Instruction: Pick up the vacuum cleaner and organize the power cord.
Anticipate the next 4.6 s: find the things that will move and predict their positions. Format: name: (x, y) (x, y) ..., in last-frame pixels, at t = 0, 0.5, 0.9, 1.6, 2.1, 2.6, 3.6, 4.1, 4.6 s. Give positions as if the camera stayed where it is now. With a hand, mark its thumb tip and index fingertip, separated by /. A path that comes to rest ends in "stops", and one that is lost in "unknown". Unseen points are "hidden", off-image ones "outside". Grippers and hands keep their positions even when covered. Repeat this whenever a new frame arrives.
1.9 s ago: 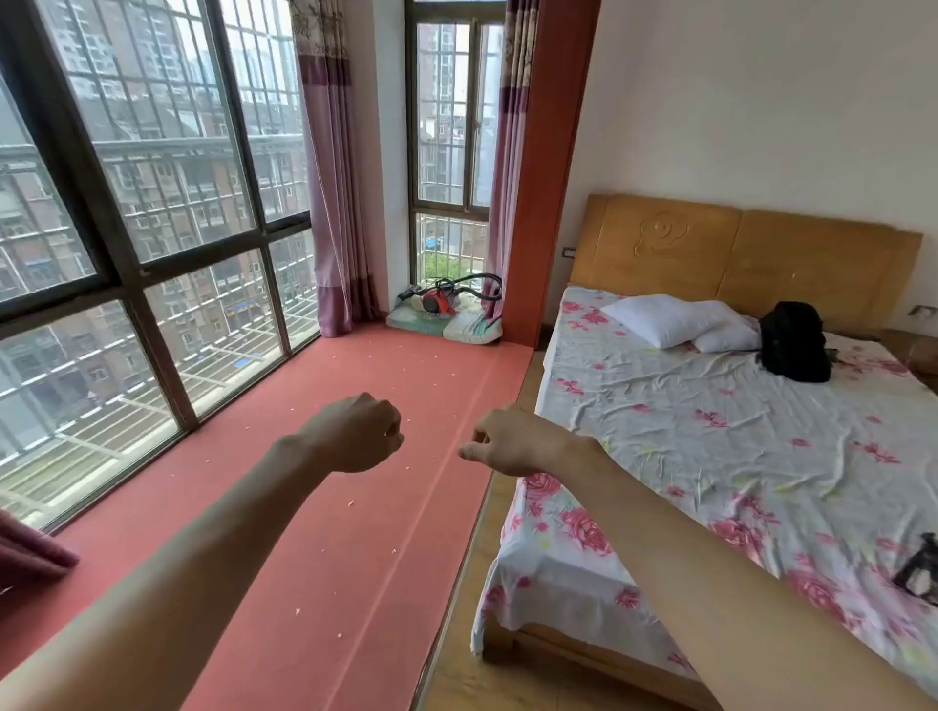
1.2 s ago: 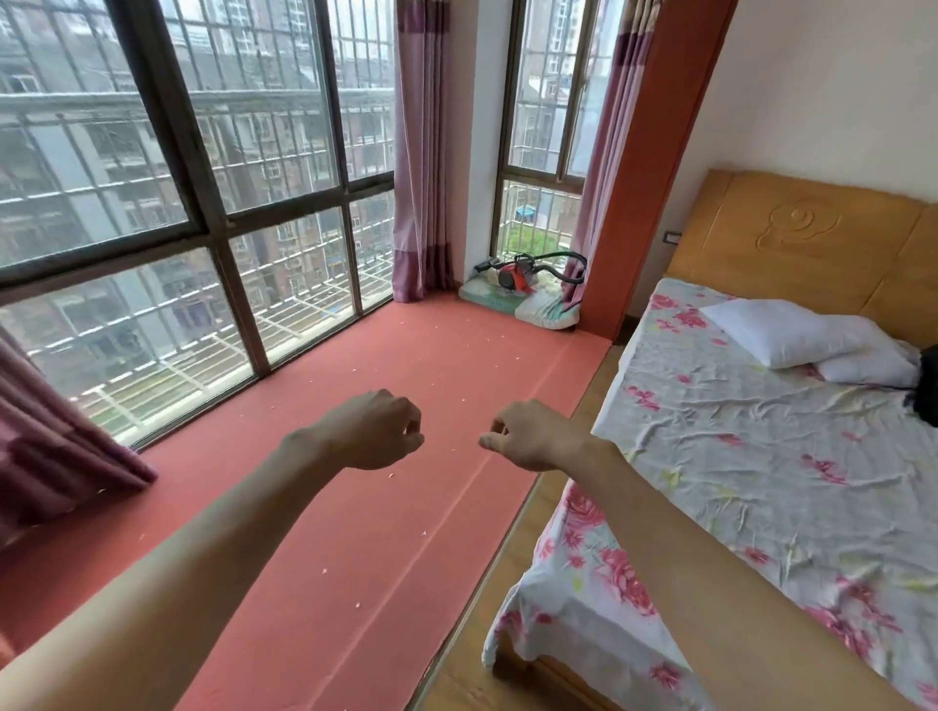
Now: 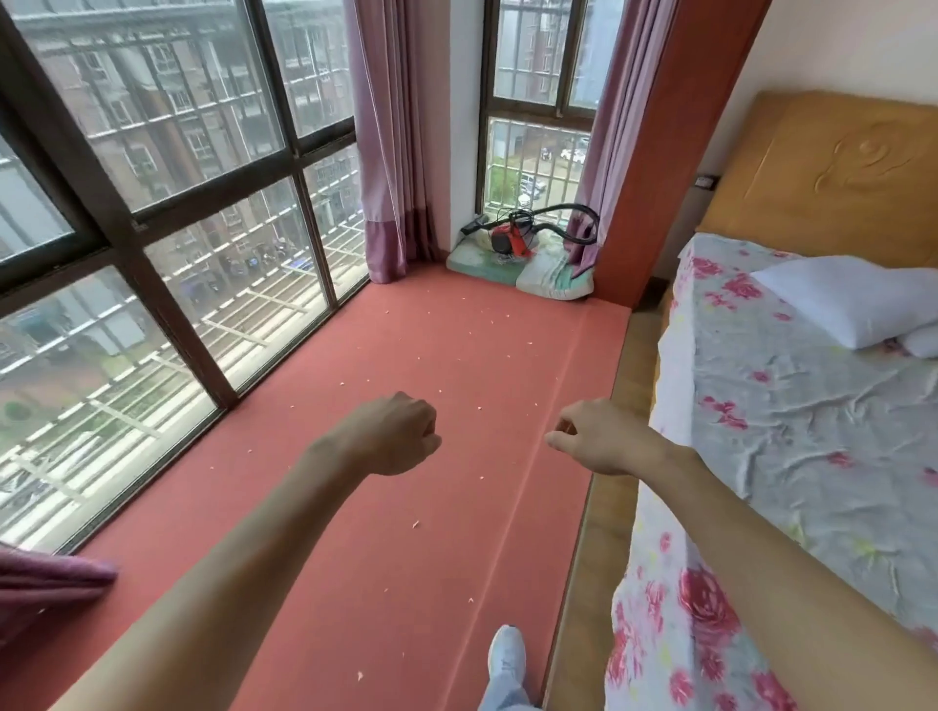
left hand: (432, 432)/(413, 441) (446, 296)/(435, 304) (445, 235)/(437, 242) (469, 174)/(461, 180) (483, 128)/(477, 133) (480, 113)/(475, 119) (501, 105)/(497, 112) (504, 141)/(502, 146) (516, 196)/(517, 198)
right hand: (547, 434)/(562, 445) (523, 298)/(532, 312) (498, 239)/(508, 250) (514, 180)/(516, 190) (522, 136)/(526, 137) (518, 119)/(521, 127) (526, 116)/(529, 120) (525, 151)/(526, 156) (530, 203)/(531, 207)

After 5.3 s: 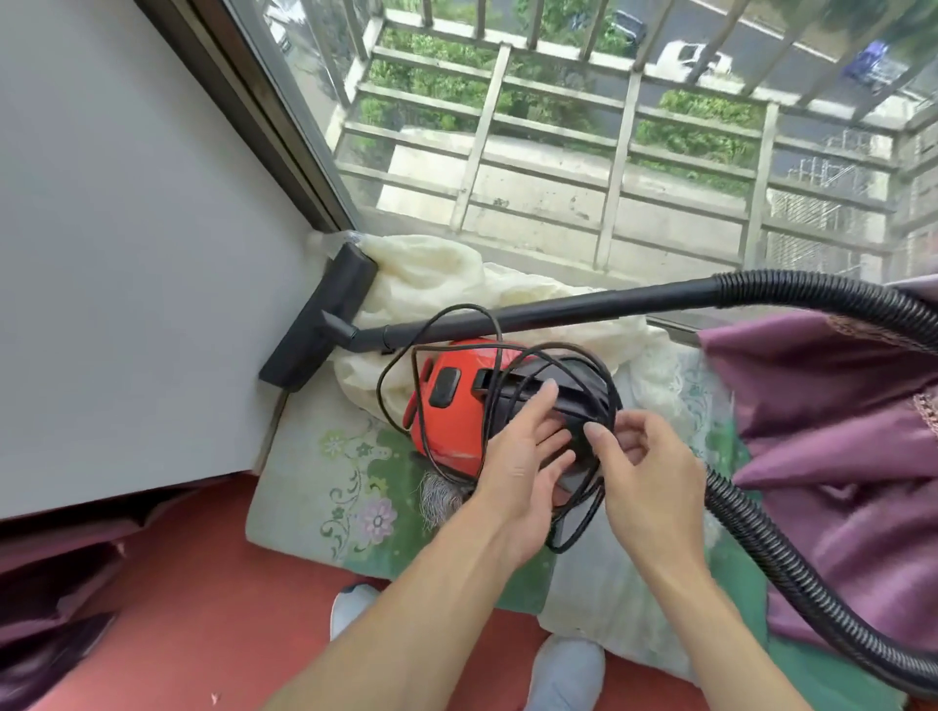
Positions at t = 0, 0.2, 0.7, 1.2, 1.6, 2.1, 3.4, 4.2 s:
red and black vacuum cleaner body: (491, 410) (491, 400) (491, 401) (494, 413) (477, 450) (451, 568) hidden outside
black vacuum wand with hose and floor nozzle: (535, 315) (535, 315) (535, 315) (533, 323) (503, 383) (460, 484) hidden outside
black power cord with plug: (542, 367) (542, 367) (542, 367) (428, 374) (401, 412) (328, 512) hidden outside
left hand: (561, 388)/(576, 397) (532, 347)/(574, 383) (536, 356)/(538, 362) (500, 379)/(501, 375) (458, 448)/(450, 440) (427, 552)/(428, 586) unknown
right hand: (590, 419)/(605, 421) (548, 359)/(556, 359) (572, 349)/(549, 342) (623, 326)/(614, 305) (568, 410)/(584, 400) (611, 588)/(635, 550) unknown

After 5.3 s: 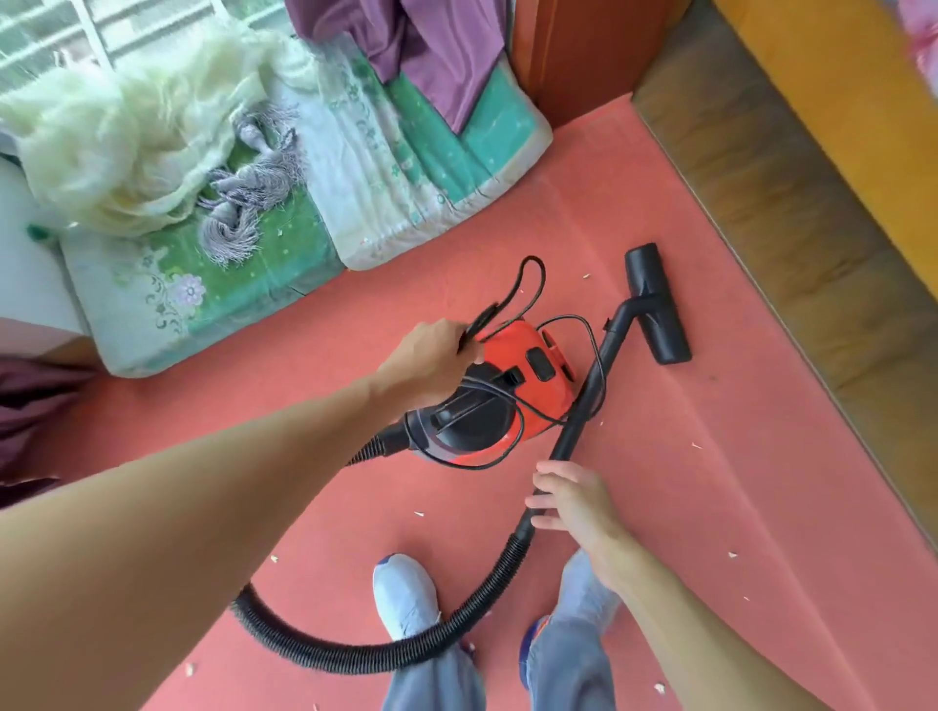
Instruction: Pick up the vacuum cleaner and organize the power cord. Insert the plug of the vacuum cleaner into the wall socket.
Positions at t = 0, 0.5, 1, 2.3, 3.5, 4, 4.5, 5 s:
black vacuum wand with hose and floor nozzle: (582, 410) (581, 383) (581, 383) (581, 383) (581, 383) (581, 383) (581, 383) hidden
black power cord with plug: (491, 312) (369, 303) hidden hidden hidden hidden hidden hidden
left hand: (467, 343)/(469, 364) (402, 11)/(461, 107) unknown
right hand: (539, 484)/(533, 471) (419, 475)/(413, 428) (522, 667)/(512, 590) unknown

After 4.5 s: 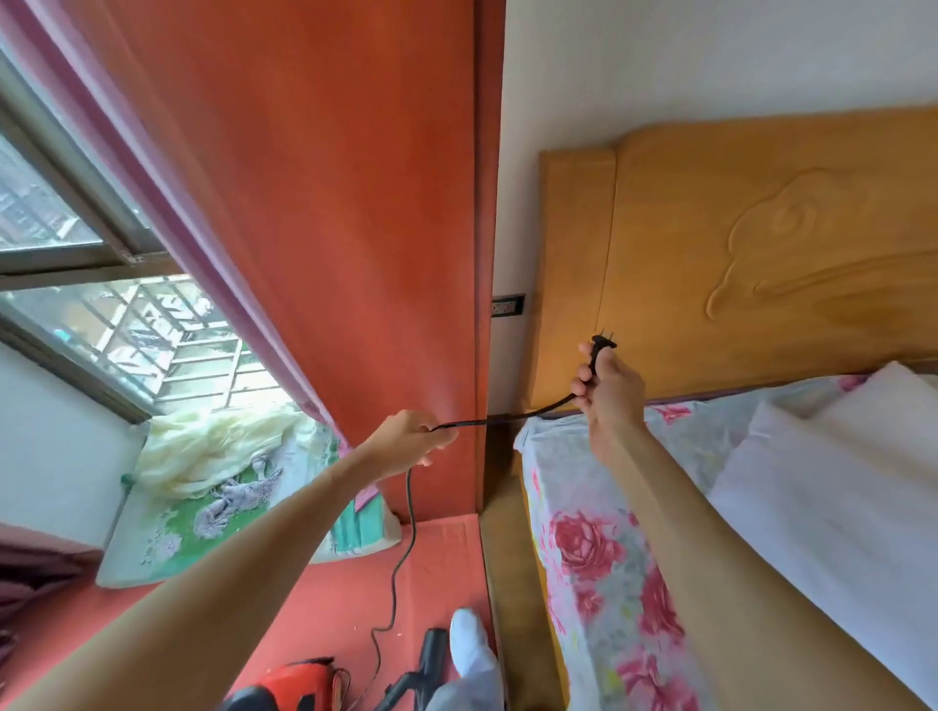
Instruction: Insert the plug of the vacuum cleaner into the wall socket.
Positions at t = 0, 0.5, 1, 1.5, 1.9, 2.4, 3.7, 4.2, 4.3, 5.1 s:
black power cord with plug: (535, 412) (575, 358) (523, 356) (504, 366) (496, 372) (500, 373) (492, 309) (494, 304) (494, 307) (453, 590)
left hand: (452, 429)/(442, 449) (522, 366)/(515, 363) (503, 377)/(508, 379) (492, 381)/(511, 384) (487, 383)/(503, 382) (500, 388)/(513, 380) (541, 436)/(554, 432) (491, 366)/(502, 363) (497, 366)/(506, 365) (484, 477)/(483, 479)
right hand: (601, 352)/(574, 352) (569, 285)/(553, 304) (513, 286)/(499, 291) (495, 313)/(487, 322) (496, 321)/(488, 324) (498, 318)/(490, 321) (496, 308)/(490, 315) (495, 306)/(491, 318) (489, 315)/(491, 324) (522, 435)/(526, 439)

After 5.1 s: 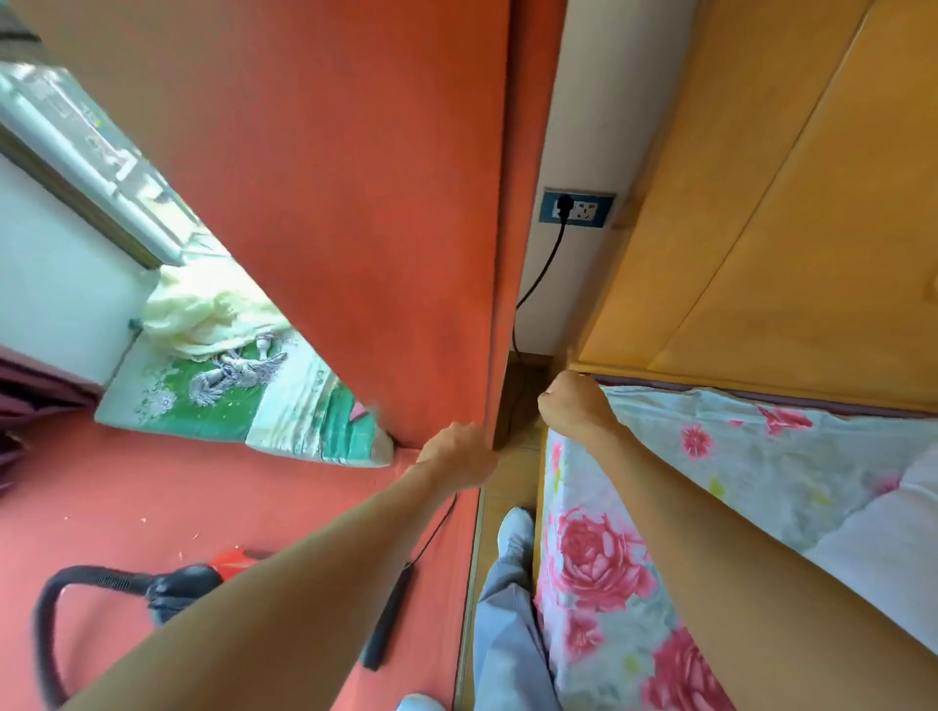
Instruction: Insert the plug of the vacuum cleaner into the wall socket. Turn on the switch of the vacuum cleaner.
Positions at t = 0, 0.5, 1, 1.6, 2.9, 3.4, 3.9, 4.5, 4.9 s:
black vacuum wand with hose and floor nozzle: (388, 616) (388, 616) (388, 616) (388, 616) (388, 616) (388, 616) (388, 616) (388, 616) (286, 664)
left hand: (480, 446)/(480, 446) (146, 609)/(158, 613) outside outside (100, 642)/(112, 634) (206, 605)/(199, 601) (207, 604)/(200, 602) outside/(187, 698) outside/(210, 708)
right hand: (553, 402)/(557, 410) (363, 526)/(377, 524) (106, 668)/(141, 651) outside (176, 660)/(189, 637) (217, 635)/(241, 594) (233, 634)/(232, 621) (232, 695)/(224, 696) outside

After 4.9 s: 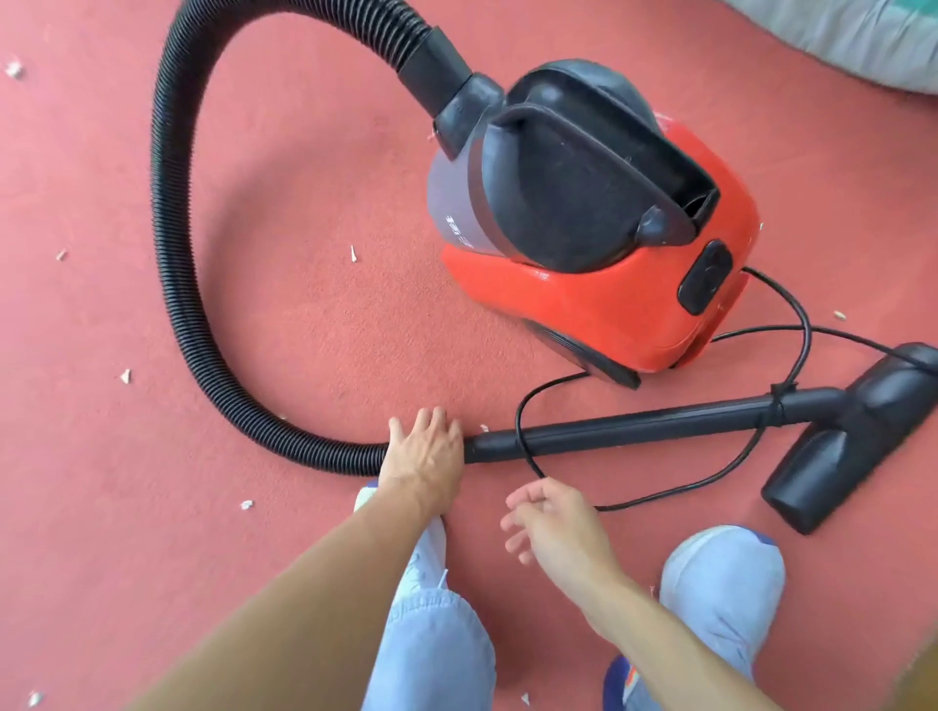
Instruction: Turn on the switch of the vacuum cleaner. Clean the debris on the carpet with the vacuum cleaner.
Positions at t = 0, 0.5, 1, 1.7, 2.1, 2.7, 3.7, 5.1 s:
black vacuum wand with hose and floor nozzle: (630, 428) (590, 452) (606, 662) hidden hidden hidden hidden outside
left hand: (443, 451)/(450, 424) (440, 513)/(409, 484) unknown
right hand: (523, 518)/(506, 515) (481, 656)/(443, 662) unknown

